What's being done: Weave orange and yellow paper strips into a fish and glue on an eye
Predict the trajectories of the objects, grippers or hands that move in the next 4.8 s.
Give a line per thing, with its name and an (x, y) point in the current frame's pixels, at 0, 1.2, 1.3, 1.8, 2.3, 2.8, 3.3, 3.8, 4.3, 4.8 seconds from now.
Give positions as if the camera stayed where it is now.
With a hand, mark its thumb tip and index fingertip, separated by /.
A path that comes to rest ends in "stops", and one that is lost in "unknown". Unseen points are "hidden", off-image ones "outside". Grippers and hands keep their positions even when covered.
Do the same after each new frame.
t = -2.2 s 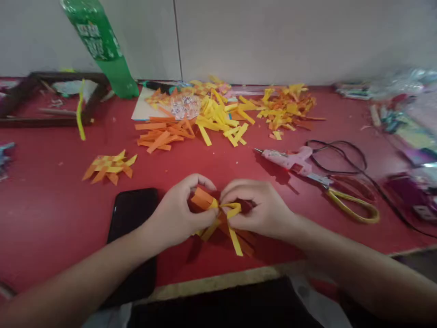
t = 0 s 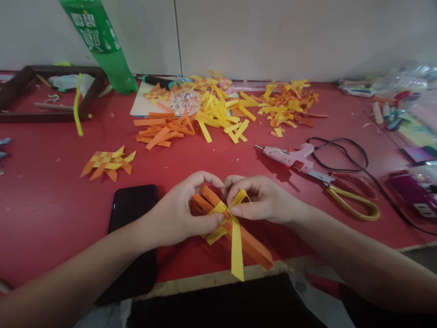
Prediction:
woven orange and yellow paper strips: (227, 219) (221, 212) (221, 212) (222, 211) (222, 210) (222, 206) (225, 201) (225, 202) (223, 211) (219, 200)
left hand: (228, 218)/(222, 192) (222, 208)/(213, 187) (222, 208)/(213, 187) (222, 208)/(212, 187) (223, 206)/(212, 187) (225, 202)/(213, 186) (209, 196)/(217, 186) (213, 203)/(227, 193) (226, 210)/(221, 178) (220, 195)/(209, 172)
right hand: (229, 214)/(231, 212) (225, 206)/(228, 208) (226, 206)/(228, 206) (227, 202)/(230, 202) (224, 204)/(227, 204) (225, 199)/(228, 201) (235, 209)/(233, 216) (229, 211)/(228, 211) (228, 188)/(240, 206) (229, 194)/(227, 186)

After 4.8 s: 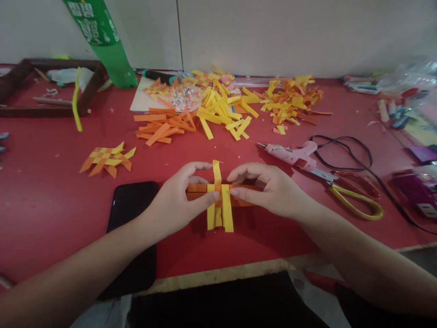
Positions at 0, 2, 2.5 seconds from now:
woven orange and yellow paper strips: (219, 198) (230, 198) (230, 198)
pink hot glue gun: (290, 153) hidden (266, 172)
left hand: (221, 192)/(210, 169) (234, 239)/(231, 197) (239, 250)/(229, 193)

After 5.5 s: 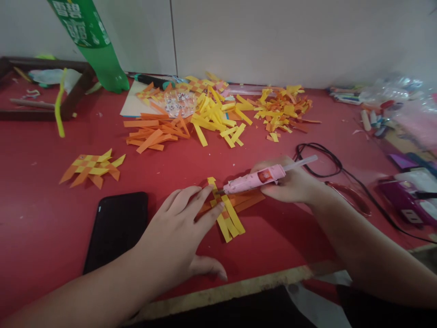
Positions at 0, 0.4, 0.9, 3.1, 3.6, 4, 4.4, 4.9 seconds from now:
pink hot glue gun: (256, 179) (256, 179) hidden hidden (268, 181) (258, 184) (251, 187) (248, 187)
left hand: (227, 279)/(222, 206) (228, 279)/(222, 205) (227, 279)/(222, 205) (228, 274)/(221, 206) (231, 306)/(227, 223) outside/(235, 228) outside/(235, 229) outside/(234, 228)

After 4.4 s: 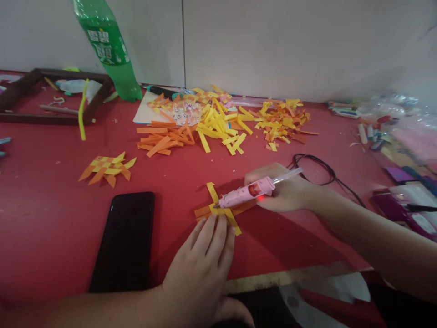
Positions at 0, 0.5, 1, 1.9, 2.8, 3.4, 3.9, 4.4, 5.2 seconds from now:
pink hot glue gun: (249, 191) (246, 192) (251, 191) (257, 187) (274, 161) (276, 164) stops
left hand: outside/(233, 230) outside/(232, 230) outside/(232, 229) (259, 326)/(233, 228) outside/(233, 231) outside/(236, 236) outside/(235, 236) (262, 307)/(235, 224) (213, 221)/(212, 210)
right hand: (258, 194)/(264, 195) (258, 192)/(266, 194) (263, 190)/(273, 191) (270, 187)/(281, 187) (293, 163)/(277, 153) (222, 193)/(218, 194) (221, 188)/(224, 195) (287, 101)/(280, 95) (234, 195)/(222, 184)

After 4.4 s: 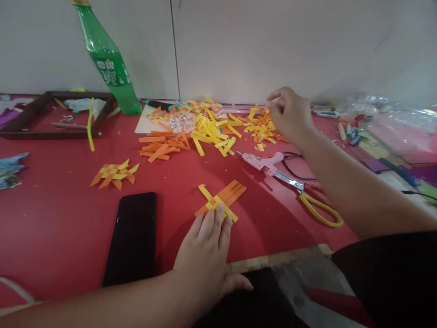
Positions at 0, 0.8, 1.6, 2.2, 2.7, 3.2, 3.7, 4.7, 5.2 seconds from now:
woven orange and yellow paper strips: (216, 204) (220, 200) (219, 198) (219, 195) (216, 195) (216, 195) (216, 195) (218, 195) (220, 195)
left hand: (256, 287)/(230, 218) (210, 215)/(208, 206) (212, 217)/(206, 209) (197, 209)/(204, 206) (198, 203)/(208, 190) (202, 205)/(206, 202) (201, 206)/(209, 199) (203, 208)/(213, 201) (204, 211)/(214, 201)
right hand: (265, 109)/(260, 105) (228, 193)/(216, 183) (204, 179)/(199, 175) (212, 186)/(207, 180) (219, 196)/(213, 200) (223, 200)/(215, 204) (226, 200)/(217, 202) (229, 203)/(220, 205) (234, 208)/(224, 209)

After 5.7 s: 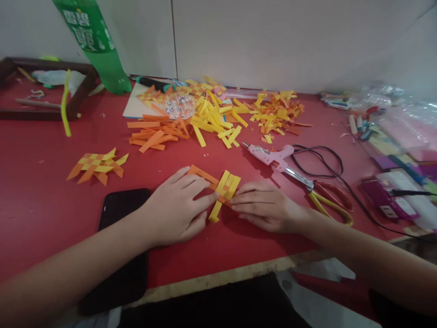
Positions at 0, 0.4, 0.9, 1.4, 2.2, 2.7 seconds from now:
right hand: (242, 215)/(231, 212) (249, 219)/(234, 214) (234, 208)/(223, 203) (236, 206)/(225, 205) (234, 205)/(220, 204) (237, 201)/(219, 201)

